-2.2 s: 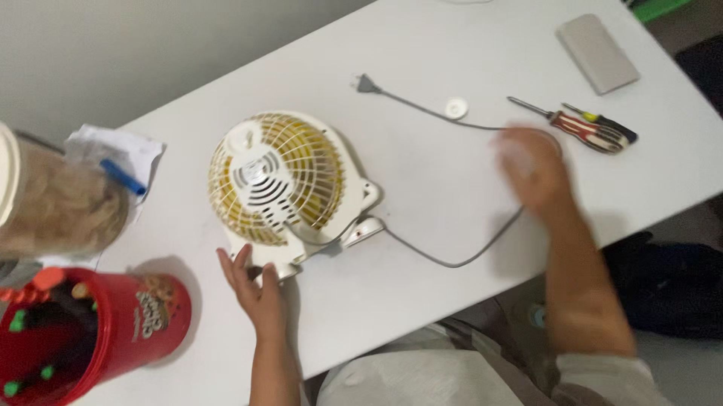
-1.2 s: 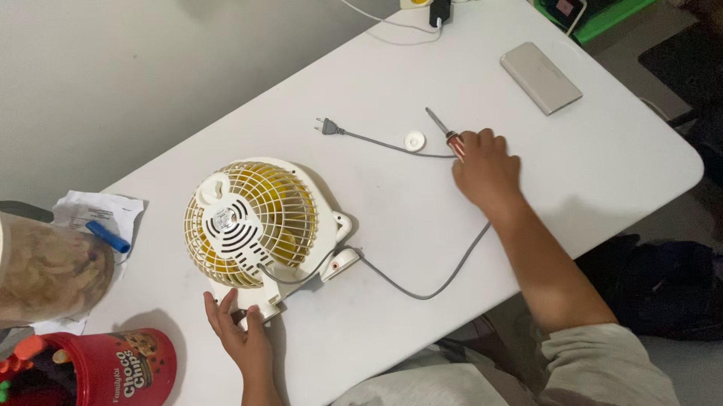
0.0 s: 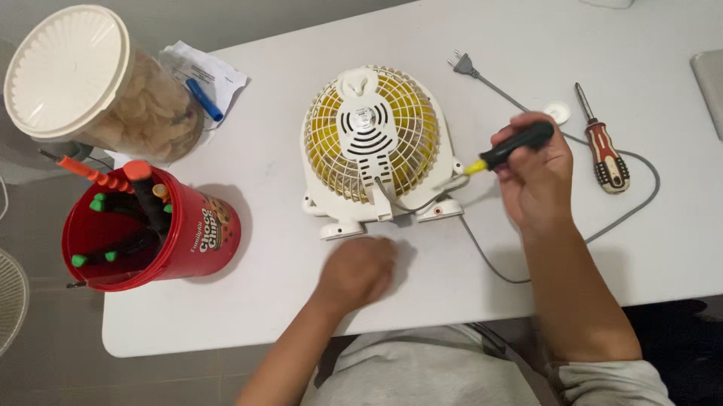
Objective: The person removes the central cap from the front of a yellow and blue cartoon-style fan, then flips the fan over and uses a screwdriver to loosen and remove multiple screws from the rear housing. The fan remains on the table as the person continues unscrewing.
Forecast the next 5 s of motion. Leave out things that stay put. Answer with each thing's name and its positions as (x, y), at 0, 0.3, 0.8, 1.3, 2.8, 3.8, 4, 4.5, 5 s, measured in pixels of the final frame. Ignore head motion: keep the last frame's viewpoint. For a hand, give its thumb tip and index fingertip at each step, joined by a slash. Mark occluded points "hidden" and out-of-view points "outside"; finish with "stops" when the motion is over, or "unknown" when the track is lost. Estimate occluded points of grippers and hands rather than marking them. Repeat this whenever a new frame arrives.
white fan with yellow blades: (376, 149) (363, 146) (372, 138) (373, 134) (370, 140) (368, 140) (368, 140) stops
black and yellow screwdriver: (497, 156) (450, 184) (446, 205) (432, 211) (439, 213) (445, 208) (443, 210) (431, 208) (429, 210)
left hand: (389, 264)/(394, 247) (413, 244)/(422, 219) (409, 232)/(421, 215) (413, 232)/(425, 214) (413, 236)/(427, 214) (415, 236)/(428, 212) (414, 238)/(426, 213) (408, 230)/(417, 210) (409, 228)/(416, 209)
right hand: (507, 149)/(511, 127) (449, 180)/(464, 154) (435, 221)/(448, 195) (424, 231)/(426, 210) (425, 215)/(445, 207) (426, 222)/(457, 208) (434, 229)/(449, 200) (429, 227)/(433, 212) (426, 222)/(434, 205)

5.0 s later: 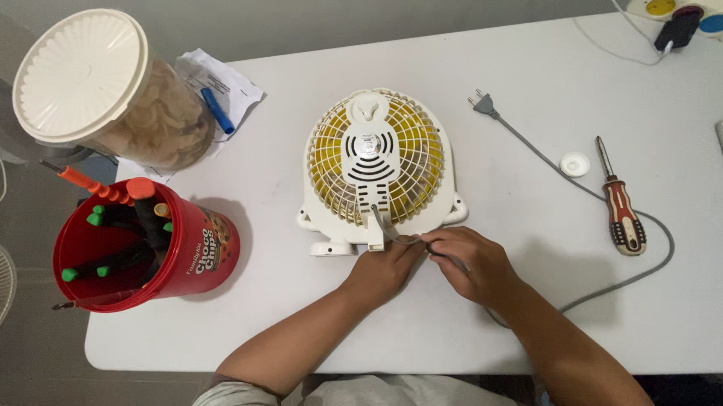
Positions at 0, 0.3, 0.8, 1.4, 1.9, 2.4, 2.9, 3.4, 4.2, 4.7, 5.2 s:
right hand: (431, 258)/(441, 243) (422, 266)/(444, 249) (428, 254)/(439, 242) (428, 256)/(432, 244) (417, 260)/(428, 249) (418, 261)/(426, 246) (425, 261)/(443, 244) stops

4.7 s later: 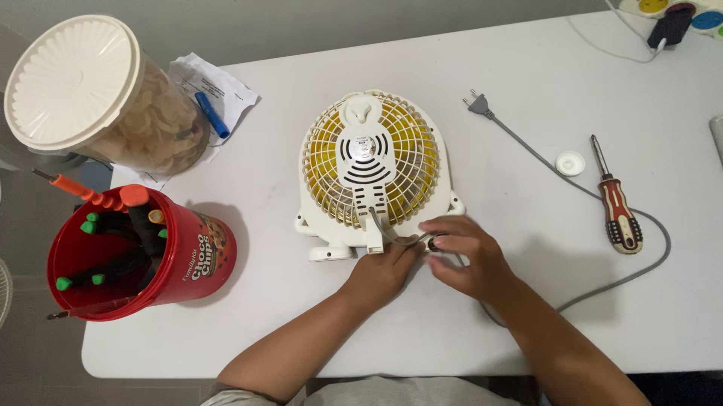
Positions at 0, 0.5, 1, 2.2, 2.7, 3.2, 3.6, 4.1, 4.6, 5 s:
right hand: (428, 260)/(441, 240) (430, 262)/(435, 242) (423, 258)/(432, 243) (424, 263)/(430, 239) (422, 254)/(427, 233) (429, 254)/(431, 236) (426, 253)/(428, 239) (433, 252)/(428, 236) (442, 253)/(437, 235) (436, 251)/(427, 237)

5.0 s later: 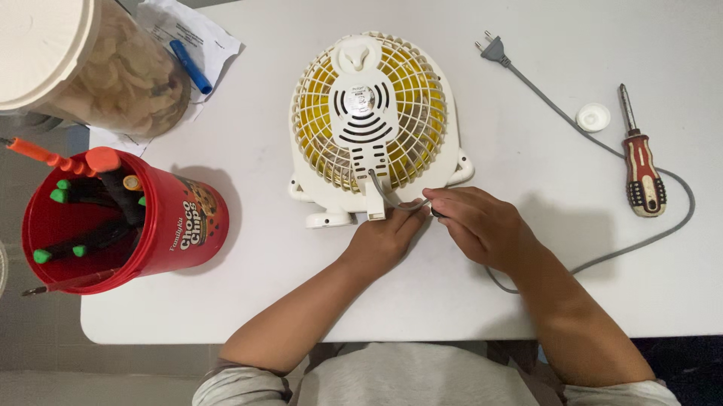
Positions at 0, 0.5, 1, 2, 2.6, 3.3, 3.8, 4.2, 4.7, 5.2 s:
right hand: (447, 216)/(437, 201) (429, 224)/(436, 207) (430, 220)/(441, 211) (440, 225)/(437, 213) (435, 222)/(441, 201) (431, 221)/(443, 205) (439, 222)/(444, 206) (435, 220)/(442, 201) (437, 224)/(439, 207) (438, 227)/(445, 202)

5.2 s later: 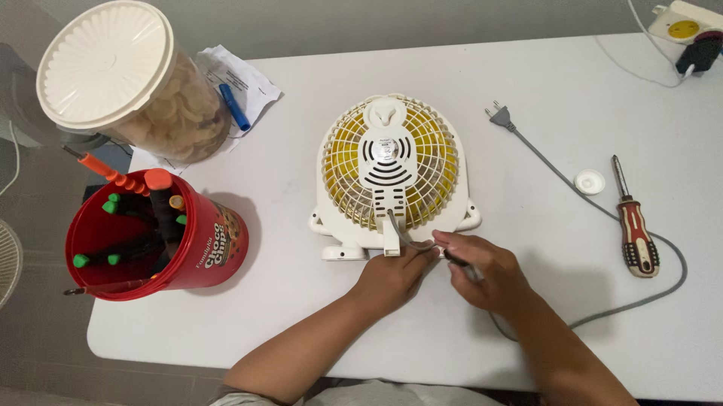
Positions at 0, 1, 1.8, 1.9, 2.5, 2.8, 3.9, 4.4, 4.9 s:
right hand: (446, 266)/(455, 243) (438, 262)/(446, 241) (458, 261)/(452, 241) (461, 262)/(454, 242) (456, 261)/(453, 235) (450, 263)/(447, 244) (440, 257)/(456, 242) (450, 258)/(454, 241) (456, 257)/(466, 241)

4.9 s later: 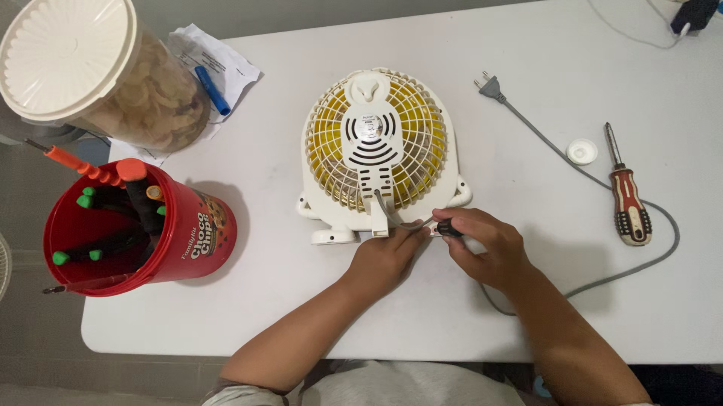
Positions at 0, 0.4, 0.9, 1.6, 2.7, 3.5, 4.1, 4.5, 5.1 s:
black and yellow screwdriver: (447, 228) (461, 217) (503, 211) (413, 233) (401, 241) (402, 244) (395, 244) (406, 243) (394, 246)
left hand: (416, 247)/(426, 228) (414, 251)/(429, 229) (343, 251)/(335, 232) (398, 257)/(381, 246) stops
right hand: (446, 236)/(455, 219) (458, 228)/(486, 196) (494, 220)/(544, 194) (404, 245)/(421, 220) (395, 257)/(407, 236) (389, 250)/(421, 235) (418, 253)/(399, 243) (396, 262)/(425, 224) (419, 247)/(409, 244)

